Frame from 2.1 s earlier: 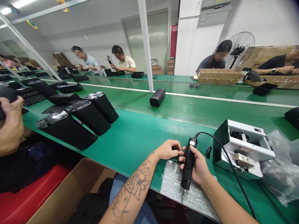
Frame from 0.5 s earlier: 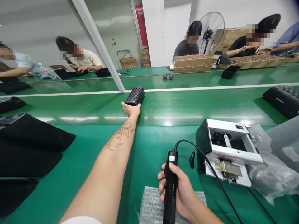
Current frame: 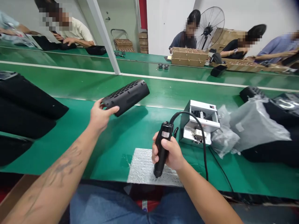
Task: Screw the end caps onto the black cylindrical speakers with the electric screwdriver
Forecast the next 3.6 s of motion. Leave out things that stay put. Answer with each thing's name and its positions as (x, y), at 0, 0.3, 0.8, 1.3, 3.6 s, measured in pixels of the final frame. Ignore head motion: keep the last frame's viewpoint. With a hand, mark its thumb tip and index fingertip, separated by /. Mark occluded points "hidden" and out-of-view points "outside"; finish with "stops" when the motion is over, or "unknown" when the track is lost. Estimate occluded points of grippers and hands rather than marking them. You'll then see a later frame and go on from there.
black electric screwdriver: (163, 149) (243, 136) (233, 135) hidden outside
black slotted cylindrical speaker: (125, 98) (140, 157) (151, 177) (152, 173) (148, 176)
left hand: (119, 107)/(107, 98) (124, 173)/(116, 143) (136, 184)/(134, 151) (136, 184)/(134, 150) (139, 186)/(133, 150)
right hand: (163, 142)/(155, 141) (237, 131)/(227, 123) (238, 128)/(227, 125) unknown

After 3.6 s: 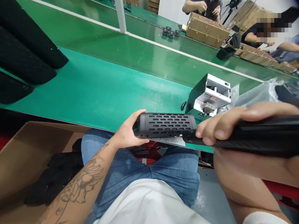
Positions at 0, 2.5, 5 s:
black electric screwdriver: (252, 136) hidden (292, 148)
left hand: (149, 140)/(145, 111) (151, 142)/(147, 111) (170, 137)/(168, 113)

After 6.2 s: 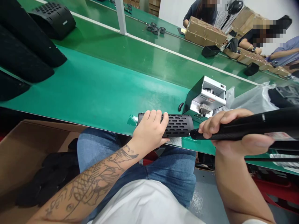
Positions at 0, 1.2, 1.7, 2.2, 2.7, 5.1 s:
black electric screwdriver: (250, 127) (245, 137) (224, 125) (214, 131) (206, 123) (177, 128)
black slotted cylindrical speaker: (166, 126) (166, 126) (166, 125) (166, 125) (167, 126) (156, 127)
left hand: (166, 138)/(166, 114) (168, 137)/(166, 114) (168, 138)/(166, 114) (168, 137)/(166, 114) (169, 135)/(166, 114) (149, 140)/(147, 112)
right hand: (264, 138)/(224, 124) (269, 131)/(244, 115) (255, 138)/(202, 118) unknown

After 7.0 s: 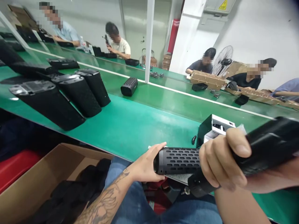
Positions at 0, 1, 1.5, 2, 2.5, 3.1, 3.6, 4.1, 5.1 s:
black electric screwdriver: (250, 154) (184, 146) (177, 145) (176, 143) (259, 141) (261, 144) (270, 177) (260, 171) (256, 151)
black slotted cylindrical speaker: (181, 161) (176, 99) (180, 102) stops
black slotted cylindrical speaker: (129, 86) (129, 86) (129, 86) (134, 87) (161, 129) (181, 161) stops
left hand: (163, 178)/(167, 145) (176, 108)/(168, 98) (142, 96)/(128, 91) (134, 90)/(129, 90) (149, 144)/(142, 127) (159, 174)/(160, 145) (160, 175)/(160, 145) stops
right hand: outside/(251, 155) (185, 133)/(176, 134) (178, 136)/(170, 138) (178, 136)/(170, 138) (274, 142)/(250, 132) (294, 144)/(256, 134) outside/(263, 164) outside/(247, 159) unknown

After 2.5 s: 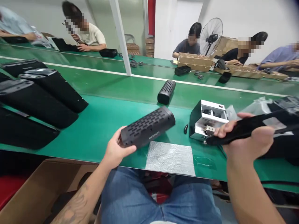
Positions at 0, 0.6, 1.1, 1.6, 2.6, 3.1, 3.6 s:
black electric screwdriver: (248, 127) (250, 128) (261, 175) (250, 169) (245, 139) (244, 131) (246, 127)
black slotted cylindrical speaker: (147, 128) (171, 157) stops
left hand: (136, 146)/(128, 127) (151, 175)/(149, 144) (153, 175)/(150, 143) stops
right hand: (264, 127)/(238, 117) (285, 127)/(245, 118) outside/(254, 160) outside/(236, 154) unknown

